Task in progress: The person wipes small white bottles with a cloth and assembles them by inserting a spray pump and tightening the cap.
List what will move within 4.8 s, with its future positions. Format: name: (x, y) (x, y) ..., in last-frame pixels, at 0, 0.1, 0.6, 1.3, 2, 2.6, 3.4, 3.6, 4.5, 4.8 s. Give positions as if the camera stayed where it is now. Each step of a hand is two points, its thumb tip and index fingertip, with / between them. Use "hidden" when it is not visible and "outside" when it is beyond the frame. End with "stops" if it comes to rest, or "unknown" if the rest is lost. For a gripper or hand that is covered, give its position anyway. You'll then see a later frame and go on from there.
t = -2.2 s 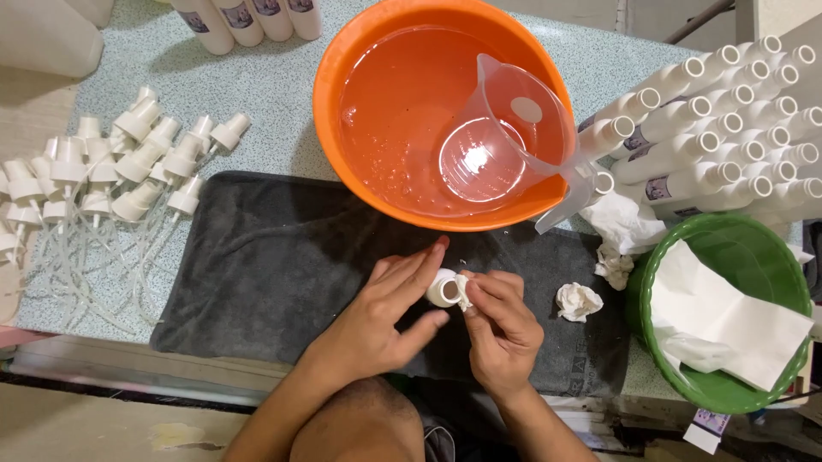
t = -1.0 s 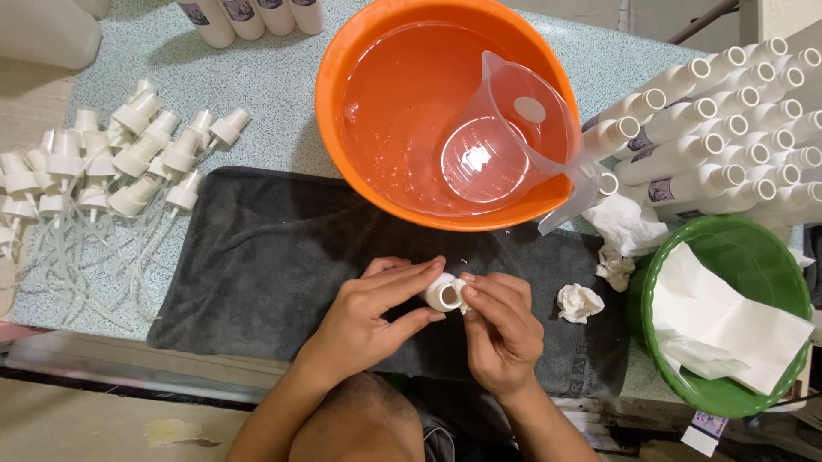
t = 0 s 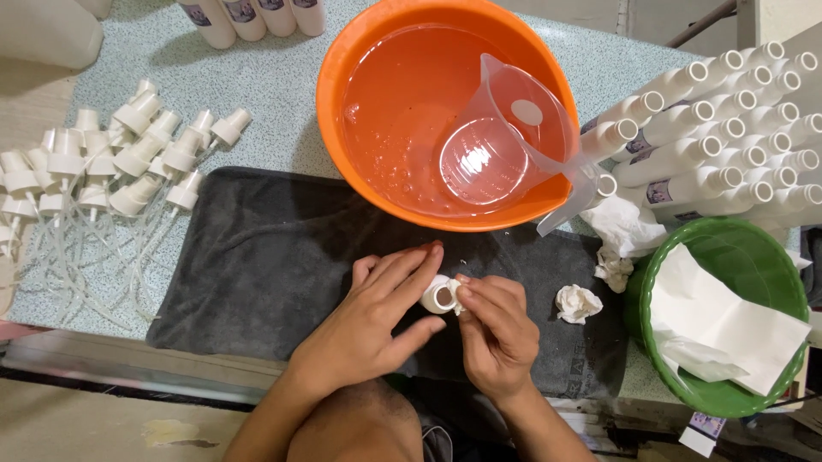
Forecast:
small white bottle: (439, 295) (438, 296) (432, 297) (430, 299) (425, 298) (421, 286) stops
small twisted tissue wad: (459, 295) (456, 297) (450, 298) (449, 300) (443, 297) (484, 324) (576, 266) (580, 254) (590, 279) (590, 279)
crumpled tissue ball: (578, 303) (578, 303) (578, 303) (578, 303) (578, 303) (578, 303) (578, 303) (578, 303) (559, 306) (544, 309)
left hand: (440, 323)/(442, 254) (437, 320)/(445, 259) (449, 322)/(431, 277) (443, 322)/(412, 294) (449, 304)/(409, 286) (454, 306)/(413, 272) (444, 302)/(429, 263) (444, 301)/(429, 262) (442, 300)/(416, 264) (442, 300)/(417, 264)
right hand: (462, 305)/(459, 295) (459, 307)/(457, 298) (453, 310)/(452, 299) (451, 312)/(451, 303) (447, 306)/(443, 298) (501, 339)/(496, 311) (579, 282)/(586, 274) (565, 279)/(586, 260) (577, 311)/(586, 300) (541, 316)/(577, 300)

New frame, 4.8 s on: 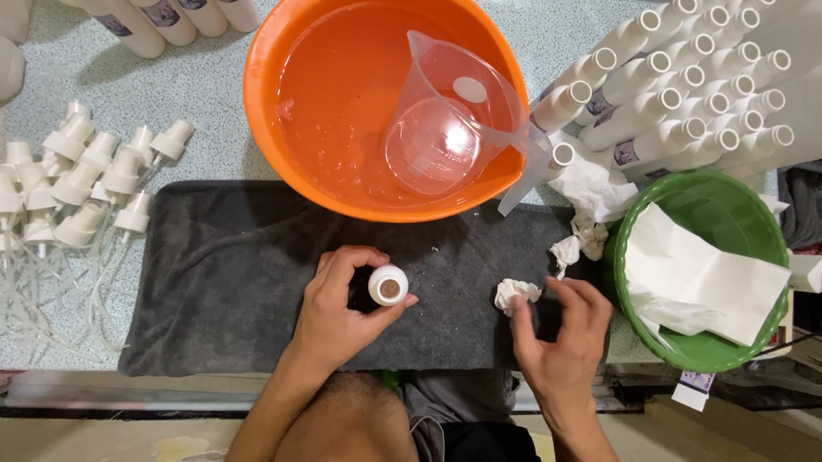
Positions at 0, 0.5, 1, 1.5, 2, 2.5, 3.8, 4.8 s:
crumpled tissue ball: (516, 295) (464, 305) (406, 290) (397, 296) (422, 290) (419, 275) (405, 298) (408, 293)
left hand: (412, 299)/(381, 266) (407, 297)/(385, 260) (400, 296)/(386, 260) (398, 293)/(381, 262) (402, 296)/(384, 257) (407, 295)/(386, 259) (398, 294)/(398, 252) (404, 310)/(396, 251)
right hand: (517, 301)/(551, 280) (484, 295)/(488, 285) (418, 307)/(414, 282) (385, 330)/(407, 292) (403, 307)/(448, 280) (428, 286)/(458, 271) (411, 305)/(397, 264) (411, 297)/(402, 262)

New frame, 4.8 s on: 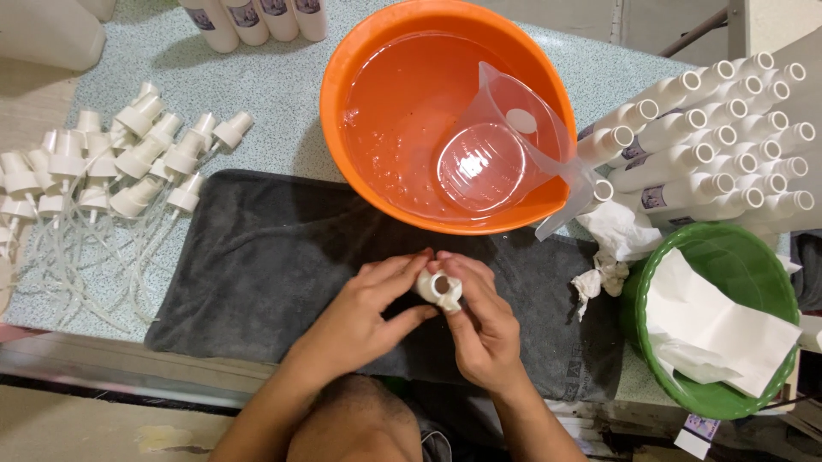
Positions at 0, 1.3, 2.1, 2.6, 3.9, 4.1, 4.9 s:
small white bottle: (435, 284) (429, 286) (428, 283) (427, 286) (421, 281) (401, 290) (421, 281)
crumpled tissue ball: (450, 296) (444, 298) (447, 291) (445, 297) (437, 294) (407, 309) (557, 258)
left hand: (433, 315)/(433, 257) (437, 296)/(423, 266) (447, 292)/(417, 269) (441, 300)/(419, 274) (435, 295)/(427, 253) (418, 273)/(399, 276) (446, 296)/(428, 257)
right hand: (448, 301)/(443, 267) (443, 302)/(440, 275) (443, 297)/(439, 267) (439, 301)/(442, 271) (437, 295)/(434, 268) (422, 306)/(412, 282) (552, 280)/(561, 258)

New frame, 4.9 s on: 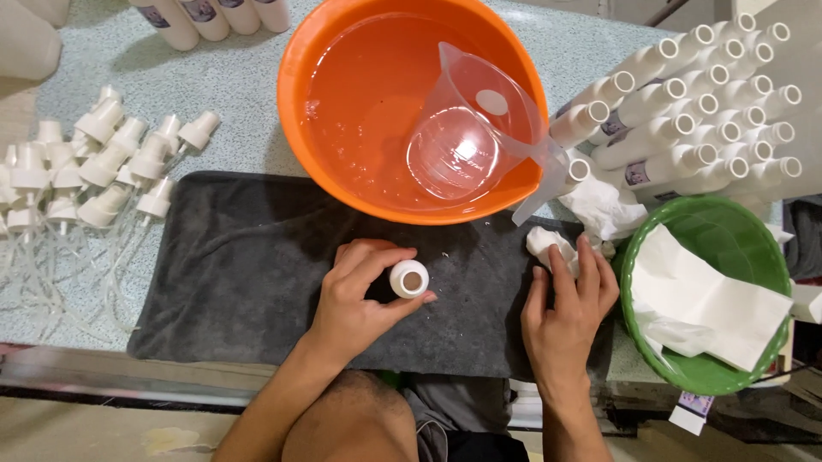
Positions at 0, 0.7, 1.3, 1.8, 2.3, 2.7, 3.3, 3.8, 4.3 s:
white spray pump: (149, 158) (149, 158) (149, 158) (149, 158) (149, 158) (131, 162) (86, 174) (89, 244) (261, 218)
left hand: (434, 294)/(411, 256) (424, 287)/(395, 254) (416, 284)/(392, 249) (420, 304)/(374, 238) (132, 230)/(107, 214) (164, 180)/(121, 150) (124, 185)/(71, 150) (71, 287)/(76, 207) (271, 234)/(243, 192)
right hand: (543, 269)/(551, 248) (501, 287)/(523, 270) (470, 312)/(485, 305) (466, 311)/(474, 302) (466, 311)/(472, 305) (467, 312)/(471, 307) (467, 306)/(474, 299) (463, 307)/(470, 298) (460, 310)/(466, 300)

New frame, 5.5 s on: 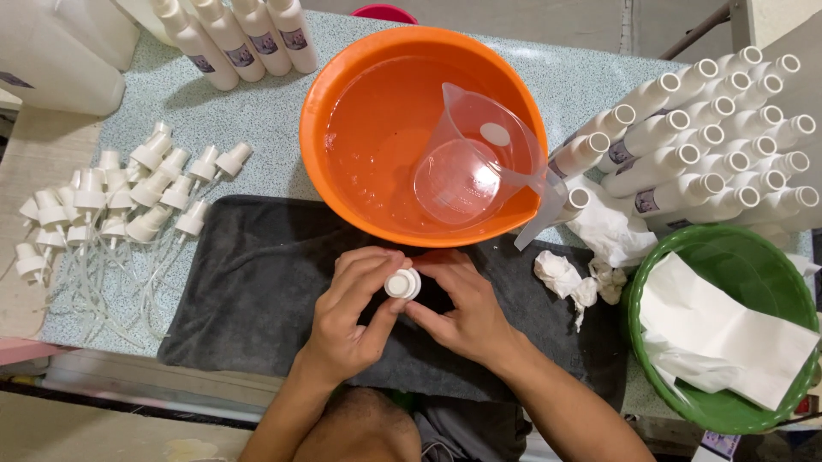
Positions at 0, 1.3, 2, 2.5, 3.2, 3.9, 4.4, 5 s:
left hand: (402, 293)/(402, 256) (394, 291)/(410, 256) (409, 294)/(405, 257) (422, 294)/(411, 267) (402, 292)/(407, 252) (422, 291)/(401, 262) stops

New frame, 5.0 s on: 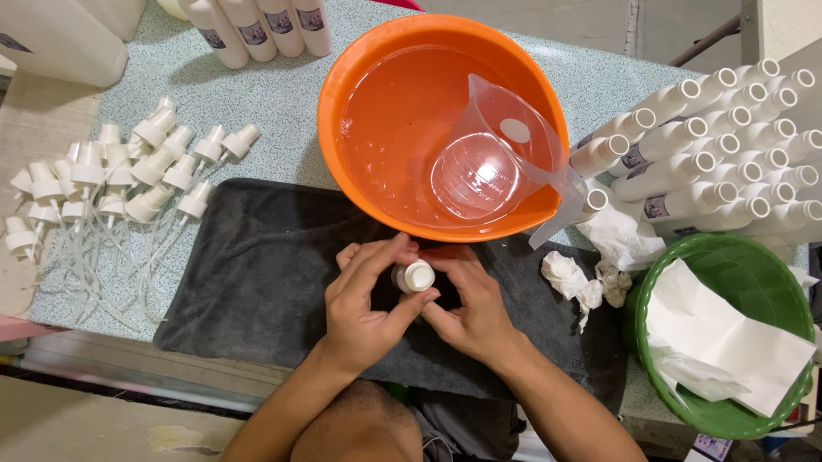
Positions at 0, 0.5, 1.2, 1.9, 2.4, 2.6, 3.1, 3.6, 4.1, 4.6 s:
large white tissue sheet: (620, 239) (620, 239) (620, 239) (620, 239) (620, 239) (620, 239) (620, 239) (629, 223) (373, 333) (332, 296)
left hand: (436, 286)/(409, 241) (436, 286)/(408, 246) (447, 292)/(416, 248) (442, 295)/(432, 266) (444, 299)/(426, 263) (446, 302)/(426, 261) (370, 294)/(367, 275) (360, 301)/(359, 287) (289, 442)/(322, 297) (317, 298)/(292, 288)
right hand: (414, 290)/(420, 260) (410, 294)/(418, 262) (416, 293)/(422, 264) (410, 298)/(417, 263) (500, 359)/(510, 313) (621, 374)/(639, 353) (567, 285)/(593, 255) (594, 260)/(610, 253) (370, 424)/(361, 403) (404, 367)/(374, 340)

